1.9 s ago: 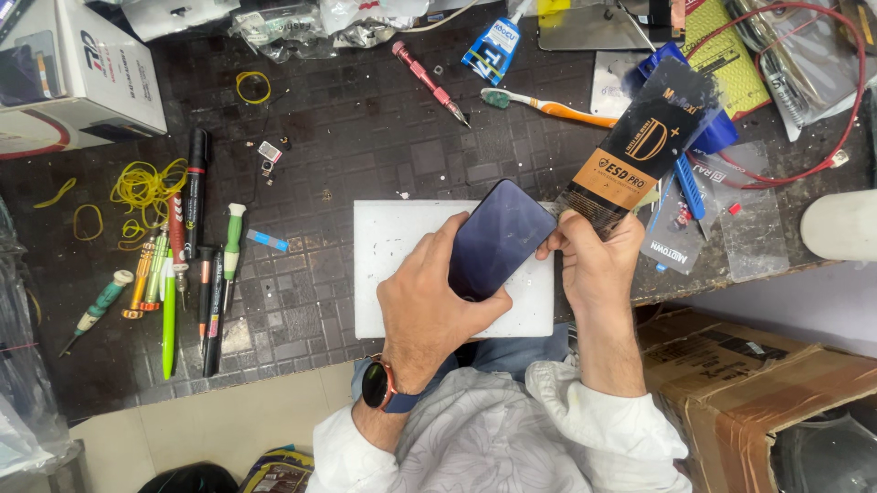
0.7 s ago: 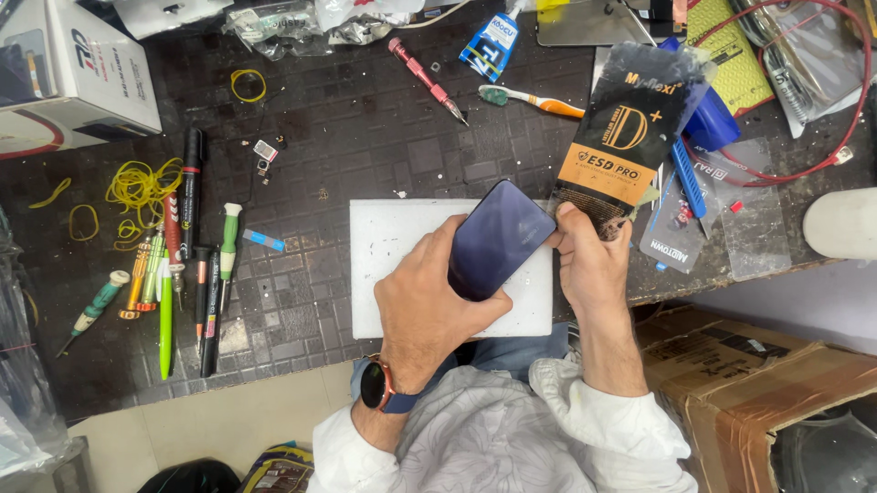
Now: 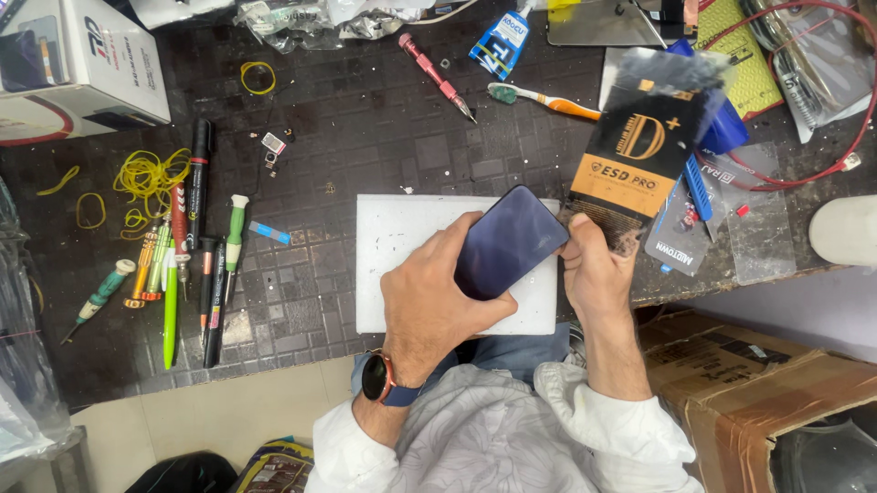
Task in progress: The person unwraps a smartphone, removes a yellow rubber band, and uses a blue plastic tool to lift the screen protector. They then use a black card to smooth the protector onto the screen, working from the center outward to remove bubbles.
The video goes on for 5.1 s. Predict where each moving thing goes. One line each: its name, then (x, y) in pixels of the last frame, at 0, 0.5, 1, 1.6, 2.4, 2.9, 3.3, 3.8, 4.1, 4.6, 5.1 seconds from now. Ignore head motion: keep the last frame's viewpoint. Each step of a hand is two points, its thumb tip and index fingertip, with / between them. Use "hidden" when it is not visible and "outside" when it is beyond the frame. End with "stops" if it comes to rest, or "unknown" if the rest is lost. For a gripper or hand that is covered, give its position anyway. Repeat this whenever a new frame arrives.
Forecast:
dark blue smartphone: (508, 245) (516, 260) (516, 263) (516, 264) (516, 265) (496, 263) (453, 246) (367, 247) (376, 250) (392, 250) (402, 252)
black and orange screen protector card: (643, 148) (639, 144) (654, 143) (624, 127) (629, 134) (632, 141) (638, 150) (492, 206) (493, 206) (504, 210) (505, 211)
left hand: (505, 293)/(480, 215) (504, 304)/(497, 219) (529, 318)/(500, 221) (521, 308)/(504, 225) (522, 318)/(489, 207) (487, 294)/(455, 201) (445, 261)/(378, 191) (354, 234)/(322, 209) (374, 234)/(340, 208) (393, 226)/(361, 204) (410, 231)/(376, 210)
right hand: (580, 218)/(582, 205) (574, 219)/(582, 194) (578, 219)/(588, 194) (576, 213)/(575, 190) (574, 209)/(561, 196) (555, 203)/(563, 185) (545, 208)/(549, 196) (453, 269)/(453, 263) (463, 278)/(462, 265) (473, 278)/(471, 271) (477, 277)/(476, 270)

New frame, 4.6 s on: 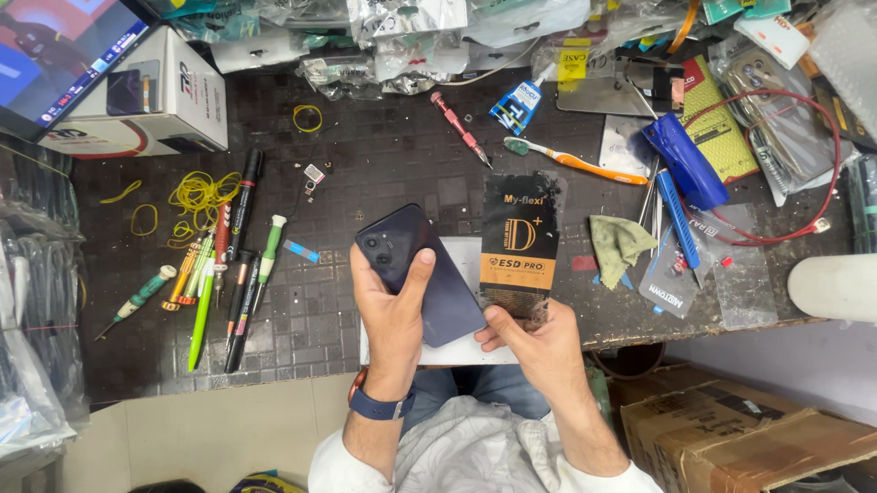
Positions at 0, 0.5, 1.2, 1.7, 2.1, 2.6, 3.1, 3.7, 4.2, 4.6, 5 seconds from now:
dark blue smartphone: (421, 275) (429, 278) (437, 279) (440, 280) (446, 286) (449, 288) (455, 289) (459, 295) stops
black and orange screen protector card: (522, 248) (523, 249) (522, 247) (531, 247) (530, 243) (515, 239) (536, 246) (574, 246) (583, 238) (591, 230) (588, 226)
left hand: (425, 253)/(396, 232) (438, 260)/(408, 239) (450, 260)/(418, 237) (455, 262)/(426, 238) (464, 268)/(434, 244) (467, 270)/(439, 235) (475, 274)/(429, 222) (480, 280)/(436, 226) (482, 282)/(438, 227) (509, 300)/(448, 229) (508, 296)/(445, 228)
right hand: (490, 309)/(488, 303) (494, 308)/(493, 302) (491, 309)/(492, 311) (491, 308)/(494, 313) (491, 304)/(495, 314) (501, 301)/(503, 284) (500, 302)/(500, 297) (504, 283)/(506, 286) (507, 271)/(510, 271) (511, 260)/(515, 264) (507, 253)/(512, 256)

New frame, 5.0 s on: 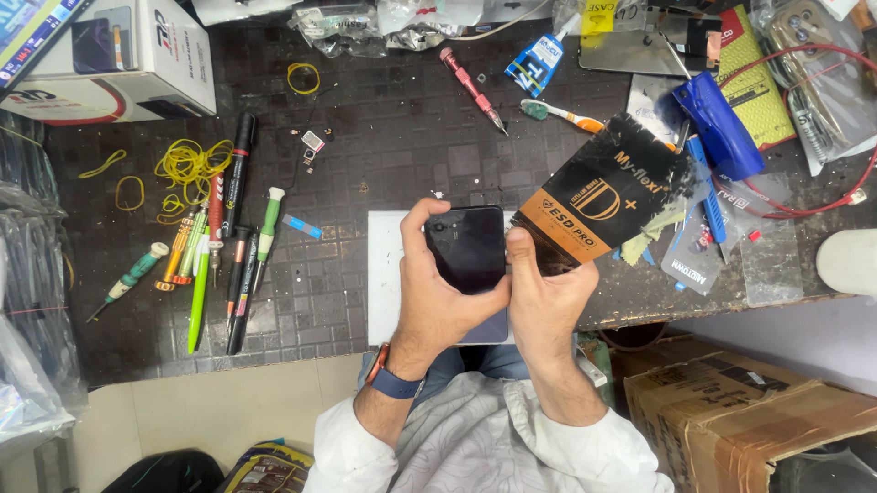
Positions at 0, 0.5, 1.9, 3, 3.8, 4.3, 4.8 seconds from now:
dark blue smartphone: (466, 274) (465, 272) (468, 273) (477, 276) (501, 287) (518, 320) (496, 313)
black and orange screen protector card: (603, 199) (595, 187) (588, 147) (546, 135) (573, 144) (657, 226) (617, 263)
left hand: (514, 274)/(447, 200) (515, 274)/(446, 201) (513, 280)/(452, 201) (515, 284)/(460, 184) (538, 309)/(477, 206) (536, 358)/(537, 239) (491, 358)/(527, 245)
right hand: (514, 228)/(519, 231) (511, 222)/(522, 212) (513, 205)/(515, 203) (513, 211)/(521, 183) (548, 231)/(552, 202) (595, 307)/(595, 282) (568, 318)/(563, 307)

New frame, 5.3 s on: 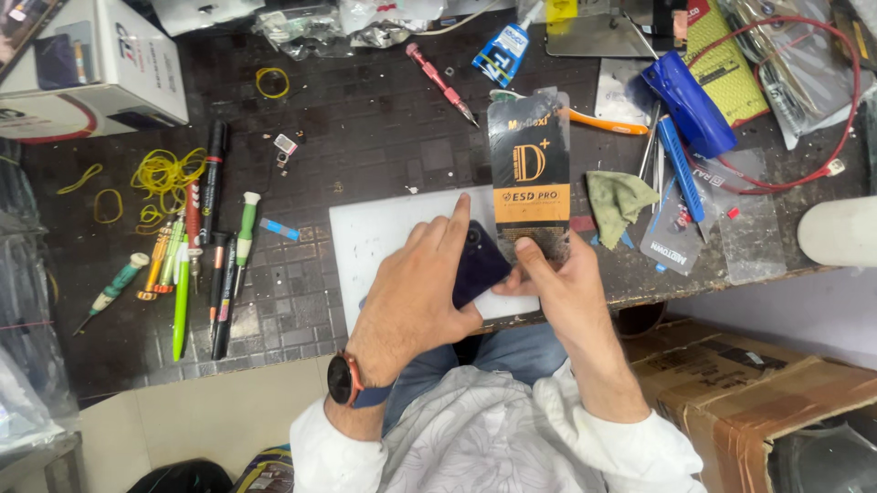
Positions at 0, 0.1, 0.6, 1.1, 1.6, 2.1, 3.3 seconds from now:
black and orange screen protector card: (530, 177) (532, 175) (560, 204) (546, 199) (529, 198) (543, 182) (498, 175)
left hand: (469, 310)/(460, 194) (463, 304)/(460, 193) (475, 302)/(480, 216) (473, 306)/(480, 217) (468, 307)/(481, 220) (469, 310)/(482, 221) (471, 304)/(474, 225)
right hand: (522, 245)/(517, 240) (519, 243)/(516, 234) (516, 264)/(513, 258) (513, 264)/(516, 278) (506, 253)/(509, 258) (507, 238)/(510, 256) (487, 222)/(499, 238)

